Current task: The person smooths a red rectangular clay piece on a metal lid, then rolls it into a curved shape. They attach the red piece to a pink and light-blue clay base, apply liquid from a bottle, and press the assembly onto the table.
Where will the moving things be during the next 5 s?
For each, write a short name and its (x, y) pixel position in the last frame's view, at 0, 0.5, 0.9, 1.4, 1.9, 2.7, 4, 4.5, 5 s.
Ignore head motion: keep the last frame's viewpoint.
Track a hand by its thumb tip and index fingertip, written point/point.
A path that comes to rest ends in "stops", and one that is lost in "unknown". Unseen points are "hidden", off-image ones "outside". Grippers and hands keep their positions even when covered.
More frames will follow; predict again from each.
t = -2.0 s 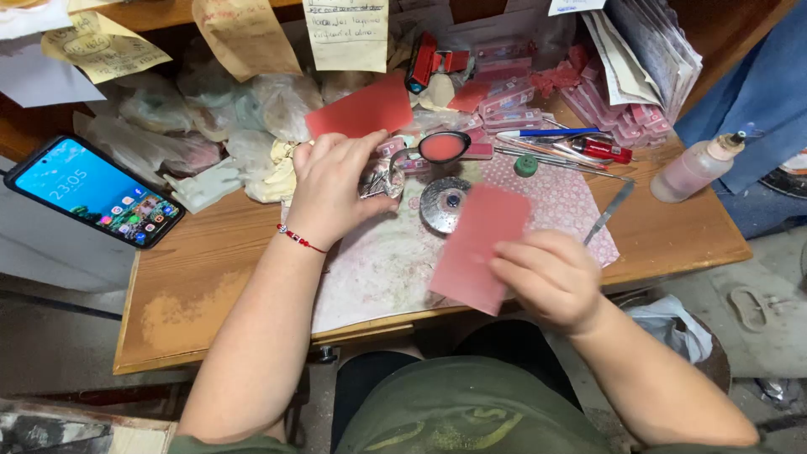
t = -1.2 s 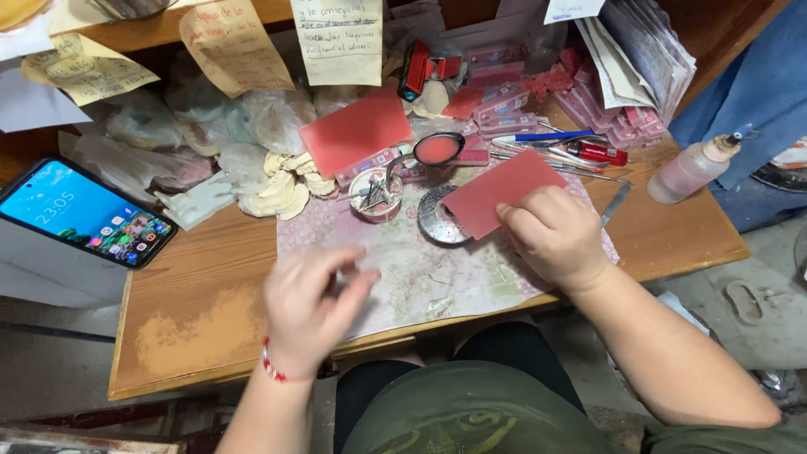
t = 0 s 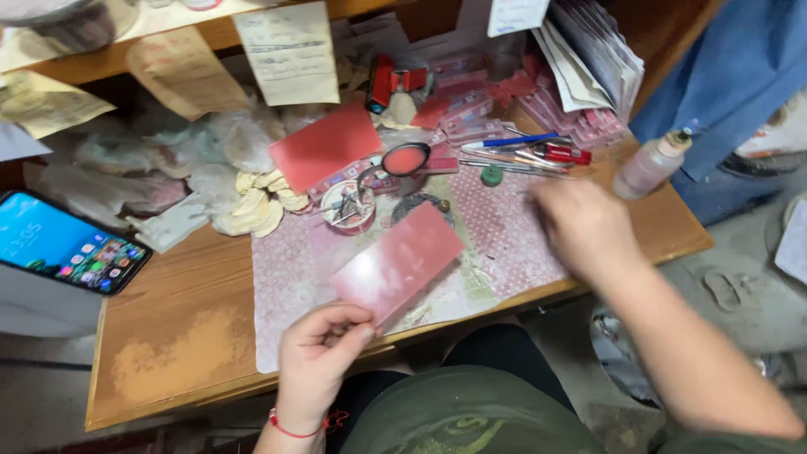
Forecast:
red rectangular clay sheet: (397, 265) (452, 205) (417, 261) (409, 266) (433, 231) (413, 265) (450, 212) (414, 254) (403, 275)
left hand: (370, 330)/(369, 318) (427, 363)/(427, 339) (407, 379)/(405, 360) (402, 376)/(401, 364) stops
right hand: (542, 206)/(532, 189) (453, 220)/(469, 223) (424, 274)/(442, 282) (413, 286)/(435, 291) (441, 246)/(457, 252) (421, 291)/(435, 291) (457, 228)/(473, 231) (426, 276)/(439, 278) (412, 293)/(424, 293)

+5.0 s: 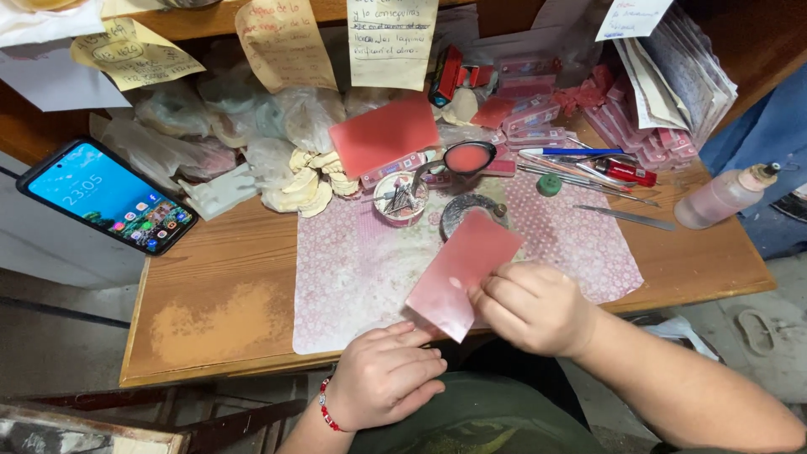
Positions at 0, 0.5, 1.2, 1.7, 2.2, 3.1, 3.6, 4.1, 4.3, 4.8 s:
red rectangular clay sheet: (463, 274) (472, 255) (356, 324) (360, 324) (359, 332) (398, 324) (449, 331) (512, 218) (529, 185) (527, 192)
left hand: (444, 380)/(442, 368) (444, 390)/(441, 372) (348, 312)/(355, 293) (355, 310)/(351, 304) (350, 315)/(343, 315) (378, 321)/(373, 316) (396, 334)/(390, 323) (425, 340)/(411, 275) (423, 333)/(411, 276) (427, 361)/(419, 294)
right hand: (471, 293)/(482, 294) (484, 272)/(501, 273) (365, 299)/(355, 282) (370, 302)/(375, 302) (373, 312)/(373, 305) (422, 305)/(419, 298) (509, 348)/(490, 307) (526, 244)/(529, 234) (545, 195)/(547, 196) (542, 200)/(551, 210)

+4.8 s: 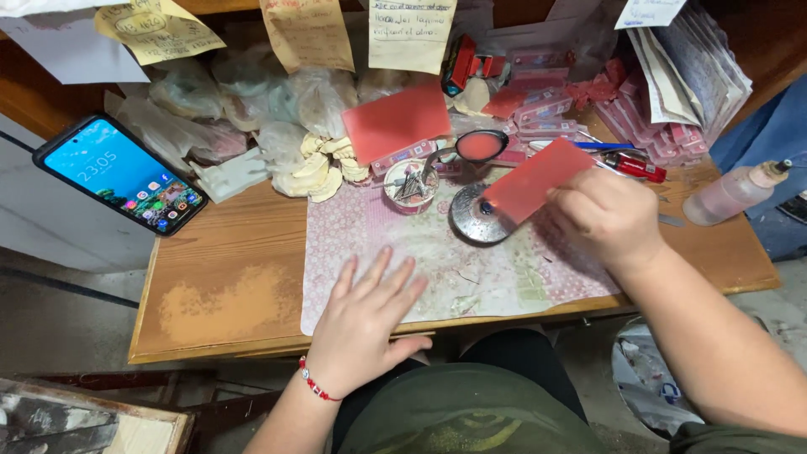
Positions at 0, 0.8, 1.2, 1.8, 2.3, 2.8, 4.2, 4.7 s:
red rectangular clay sheet: (536, 180) (506, 215) (530, 186) (532, 187) (504, 222) (452, 273) (372, 303) (400, 308)
left hand: (431, 345)/(426, 278) (422, 347)/(410, 321) (421, 346)/(410, 321) (420, 345)/(409, 322) (418, 346)/(408, 325) (358, 309)/(363, 298) (355, 301)/(359, 290) (373, 313)/(366, 300)
right hand: (551, 188)/(559, 199) (525, 235)/(530, 234) (540, 198)/(554, 208) (543, 199)/(557, 209) (523, 243)/(524, 239) (482, 284)/(480, 274) (384, 293)/(386, 286) (439, 297)/(434, 279)

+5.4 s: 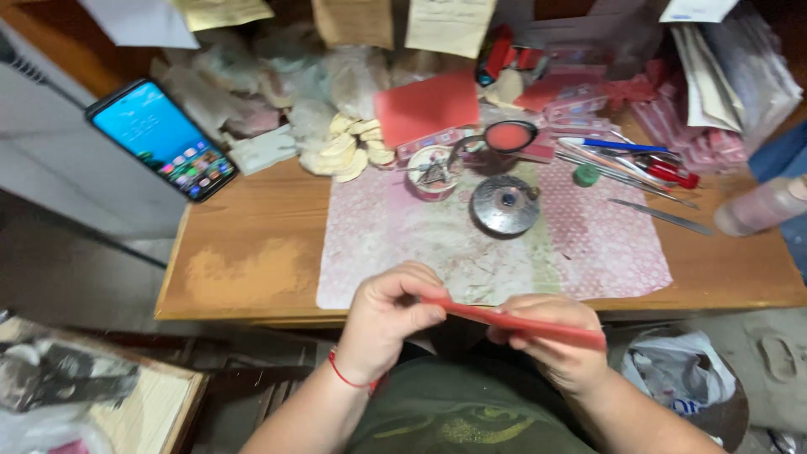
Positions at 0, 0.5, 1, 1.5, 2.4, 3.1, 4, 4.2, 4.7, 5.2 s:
red rectangular clay sheet: (514, 323) (568, 170) (520, 212) (494, 238) (561, 174) (452, 257) (406, 283) (405, 287) (410, 287) (426, 292)
left hand: (446, 311)/(442, 298) (438, 301)/(427, 295) (431, 295)/(426, 277) (428, 297)/(425, 286) (428, 298)/(425, 289) (408, 257)/(419, 223) (399, 279)/(398, 272) (395, 278)/(394, 282) (394, 292)/(392, 286) (397, 300)/(396, 280)
right hand: (512, 344)/(498, 330) (577, 178)/(585, 179) (530, 223)/(541, 224) (513, 254)/(513, 250) (570, 181)/(584, 192) (439, 269)/(456, 266) (418, 276)/(425, 273) (413, 276)/(426, 280) (426, 287)/(425, 274) (469, 297)/(462, 276)

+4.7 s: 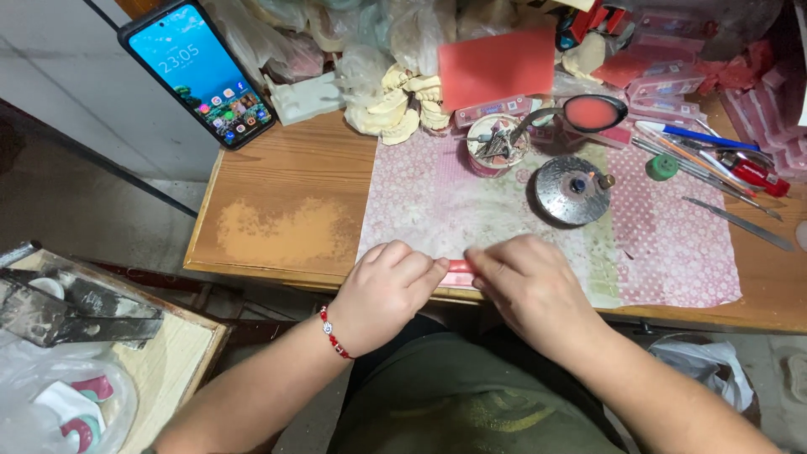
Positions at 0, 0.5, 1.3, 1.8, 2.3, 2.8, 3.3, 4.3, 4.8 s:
red rectangular clay sheet: (458, 272) (476, 280) (573, 236) (604, 193) (653, 167) (608, 184) (557, 223) (656, 164) (438, 249)
left hand: (442, 276)/(439, 269) (446, 286)/(447, 265) (502, 313)/(501, 271) (481, 310)/(488, 298) (485, 316)/(484, 303) (479, 334)/(448, 324) (479, 334)/(445, 323) (482, 334)/(454, 322) (384, 256)/(378, 222)
right hand: (475, 275)/(474, 260) (520, 291)/(515, 268) (608, 242)/(612, 223) (630, 201)/(627, 190) (673, 166)/(682, 175) (626, 197)/(625, 186) (582, 233)/(577, 222) (672, 166)/(681, 173) (476, 245)/(454, 235)

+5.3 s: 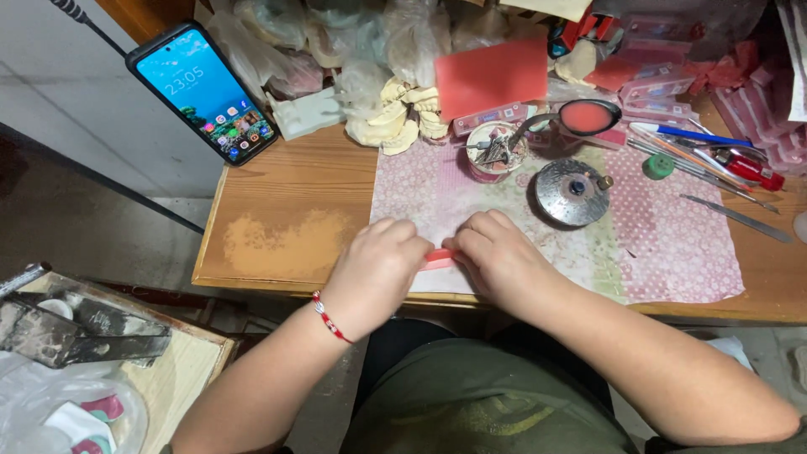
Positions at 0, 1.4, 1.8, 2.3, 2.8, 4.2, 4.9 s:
red rectangular clay sheet: (438, 259) (485, 262) (499, 256) (499, 255) (491, 260) (467, 272) (444, 276)
left hand: (427, 257)/(425, 256) (464, 268)/(462, 251) (490, 260)/(470, 259) (499, 278)/(473, 249) (482, 278)/(469, 252) (457, 276)/(451, 262) (427, 289)/(418, 270)
right hand: (453, 254)/(453, 252) (503, 272)/(492, 243) (507, 262)/(490, 238) (531, 249)/(512, 241) (514, 262)/(508, 249) (475, 275)/(485, 264) (471, 283)/(486, 272)

